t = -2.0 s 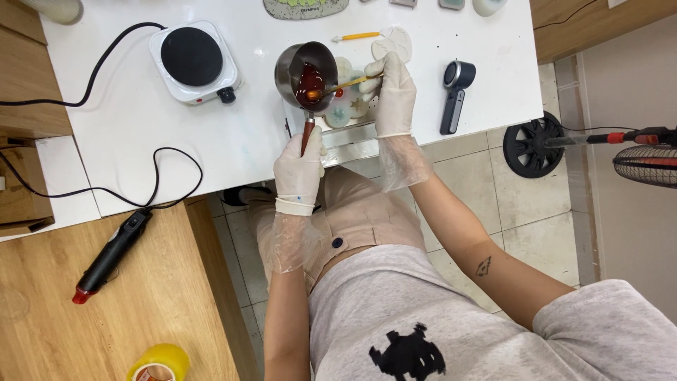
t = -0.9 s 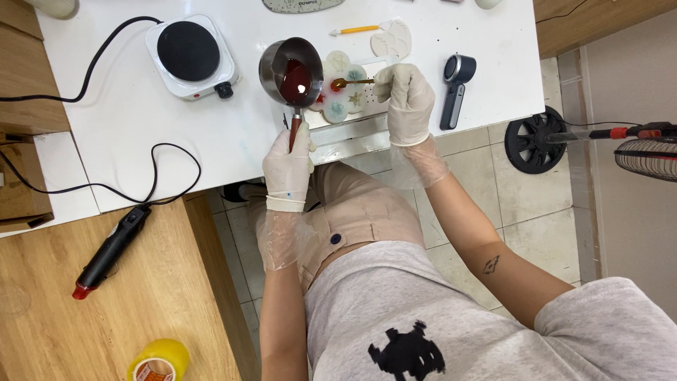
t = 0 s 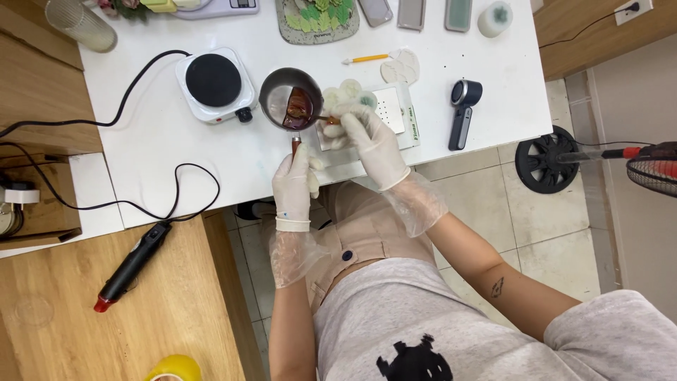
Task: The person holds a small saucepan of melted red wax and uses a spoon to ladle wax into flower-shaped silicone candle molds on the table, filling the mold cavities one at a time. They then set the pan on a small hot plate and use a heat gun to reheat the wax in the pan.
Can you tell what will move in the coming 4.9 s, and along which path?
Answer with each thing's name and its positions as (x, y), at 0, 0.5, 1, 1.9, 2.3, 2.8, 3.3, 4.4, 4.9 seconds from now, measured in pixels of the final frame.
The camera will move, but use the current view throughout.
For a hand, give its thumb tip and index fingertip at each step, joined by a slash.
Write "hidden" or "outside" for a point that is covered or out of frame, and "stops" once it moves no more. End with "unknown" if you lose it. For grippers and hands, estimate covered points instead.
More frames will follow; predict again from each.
small steel saucepan with wooden handle: (291, 99) (204, 78) (210, 75) (213, 65) stops
gold spoon: (315, 116) (227, 75) stops
flower-shaped silicone mold: (349, 101) (349, 101) (349, 101) (349, 101) (349, 101) (349, 101) (358, 104) (371, 109) (371, 108)
left hand: (301, 147)/(315, 161) (223, 115)/(247, 131) (225, 103)/(249, 118) (250, 150)/(236, 142) (349, 155)/(303, 114) (358, 149)/(323, 94) (362, 146)/(322, 85) (379, 146)/(341, 84) (381, 140)/(342, 84)
right hand: (348, 117)/(337, 114) (384, 129)/(373, 117) (419, 115)/(408, 109) (428, 101)/(419, 96) (400, 107)/(400, 90) (381, 143)/(386, 77) (370, 144)/(366, 84) (384, 141)/(385, 84) (386, 137)/(384, 81)

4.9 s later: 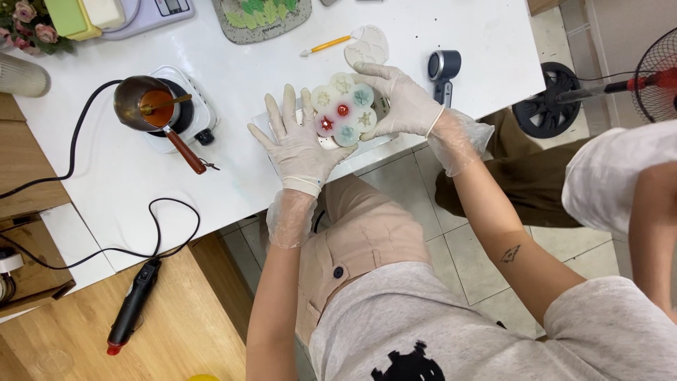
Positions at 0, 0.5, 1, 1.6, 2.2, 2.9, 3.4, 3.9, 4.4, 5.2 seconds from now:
flower-shaped silicone mold: (343, 110) (350, 99) stops
grey rectangular silicone mold: outside outside outside outside (290, 154) (245, 210) (240, 219) (232, 219) (231, 225) (185, 132)
left hand: (358, 146)/(304, 91) (352, 166)/(295, 114) (297, 176)/(244, 156) (304, 158)/(264, 126) (284, 182)/(273, 162) (206, 226)/(228, 203) (224, 209)/(249, 200) (245, 221)/(241, 212) (223, 227)/(227, 212) (58, 344)/(52, 265)
right hand: (365, 141)/(351, 78) (403, 35)/(402, 22) outside (380, 27)/(396, 22) (308, 188)/(320, 147) (260, 231)/(262, 222) (255, 235)/(247, 212) (259, 230)/(261, 215) (260, 227)/(263, 219) (219, 170)/(191, 156)

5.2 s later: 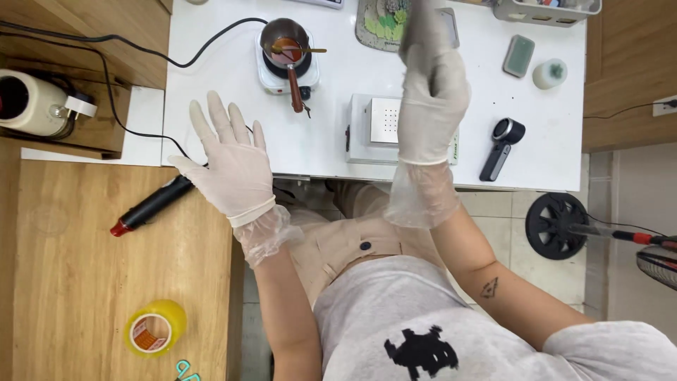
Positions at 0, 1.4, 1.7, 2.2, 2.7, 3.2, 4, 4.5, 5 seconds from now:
small steel saucepan with wooden handle: (285, 43) (285, 43) (285, 43) (306, 59) (350, 82) (364, 103) (376, 114) (385, 113) (389, 107)
gold spoon: (303, 50) (303, 50) (303, 50) (303, 50) (356, 98) (385, 99) (399, 115) (408, 117) (411, 107)
grey rectangular silicone mold: (419, 26) (409, 132) (416, 130) (420, 125) stops
left hand: (165, 156)/(194, 100) (306, 143)/(331, 138) (319, 130)/(313, 132) (312, 93)/(327, 107) (359, 143)/(373, 150) (370, 161)/(377, 165) (380, 169)/(373, 166) (380, 170)/(373, 156) (380, 162)/(376, 148)
right hand: (387, 84)/(383, 59) (421, 156)/(417, 155) (425, 156)/(422, 154) (410, 182)/(399, 187) (402, 112)/(416, 86) (442, 86)/(430, 81) (455, 105)/(443, 103) (458, 111)/(448, 103) (463, 107)/(453, 98)

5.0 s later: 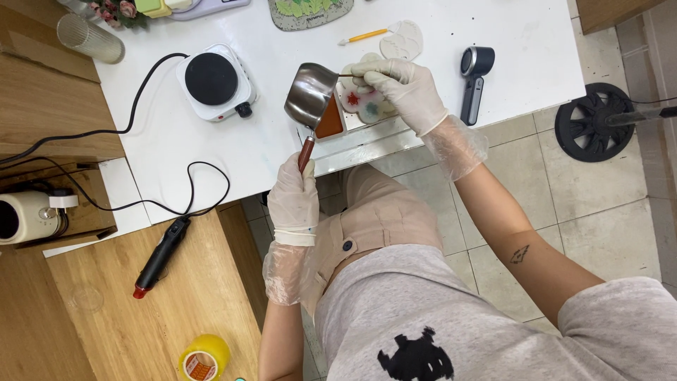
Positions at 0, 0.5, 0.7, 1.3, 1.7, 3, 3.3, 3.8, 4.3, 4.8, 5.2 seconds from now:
gold spoon: (347, 75) (347, 79) (347, 72) (349, 80) (344, 90) (346, 96) (343, 76) (338, 112) (350, 96) (354, 78) (354, 76)
left hand: (311, 165)/(302, 152) (301, 164)/(292, 149) (300, 165)/(292, 148) (298, 161)/(289, 145) (298, 161)/(290, 146) (299, 162)/(290, 145) (300, 161)/(292, 146) (297, 160)/(289, 139) stops
right hand: (368, 75)/(356, 69) (371, 70)/(361, 65) (368, 70)/(359, 63) (379, 81)/(367, 70) (375, 93)/(371, 83) (380, 107)/(379, 93) (366, 88)/(363, 77) (358, 129)/(352, 116) (372, 100)/(373, 89) (380, 85)/(379, 77) (386, 76)/(374, 70)

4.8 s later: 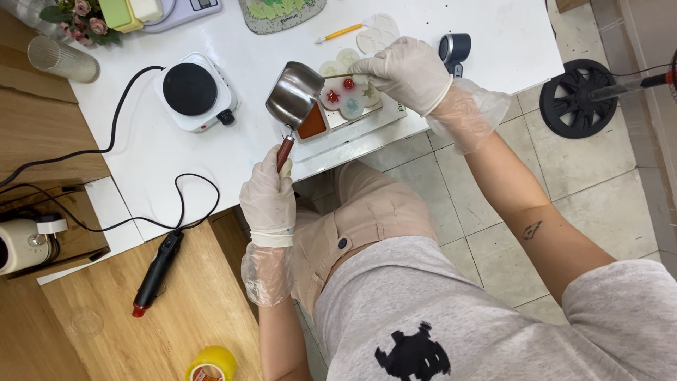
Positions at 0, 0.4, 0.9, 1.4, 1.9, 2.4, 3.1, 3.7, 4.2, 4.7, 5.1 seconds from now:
small steel saucepan with wooden handle: (294, 94) (295, 95) (294, 95) (296, 95) (297, 96) (285, 93) (282, 95) (283, 95) (283, 95) (261, 104) (165, 149)
gold spoon: (336, 76) (336, 75) (336, 91) (337, 94) (336, 94) (332, 95) (329, 84) (344, 10) hidden hidden hidden
left hand: (288, 165)/(278, 146) (290, 165)/(280, 146) (290, 164)/(280, 145) (291, 164)/(281, 145) (291, 164)/(280, 146) (288, 163)/(277, 146) (288, 164)/(278, 148) (287, 161)/(278, 147) (285, 158)/(283, 146) (269, 170)/(278, 159) (199, 218)/(214, 199)
right hand: (363, 82)/(360, 74) (368, 72)/(355, 68) (369, 85)/(356, 76) (369, 86)/(358, 79) (361, 93)/(362, 81) (358, 100)/(365, 90) (359, 97)/(355, 79) (390, 19)/(382, 34) unknown

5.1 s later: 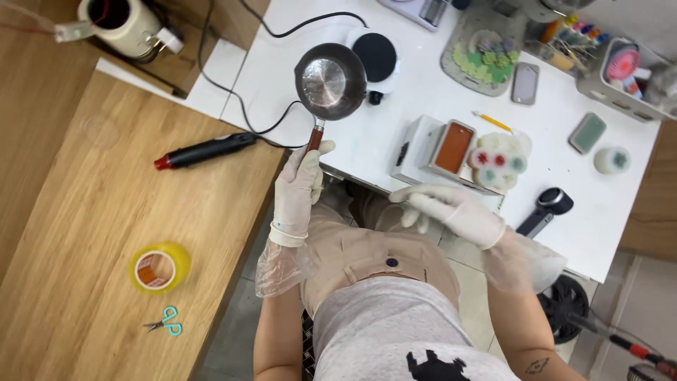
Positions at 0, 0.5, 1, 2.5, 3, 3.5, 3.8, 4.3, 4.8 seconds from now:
small steel saucepan with wooden handle: (330, 83) (149, 160) (123, 191) (435, 114) stops
black heat gun with red nozzle: (205, 151) (205, 151) (200, 202) (573, 182) (593, 175) (590, 176) (589, 176) (571, 181) (581, 171)
left hand: (314, 153)/(328, 147) (180, 226)/(194, 211) (165, 251)/(175, 233) (404, 164)/(408, 161) stops
right hand: (415, 198)/(399, 197) (237, 168)/(208, 134) (245, 212)/(242, 184) (524, 228)/(504, 180) (538, 214)/(510, 172) (545, 217)/(511, 173) (537, 217)/(512, 175) (518, 227)/(505, 185) (519, 220)/(510, 174)

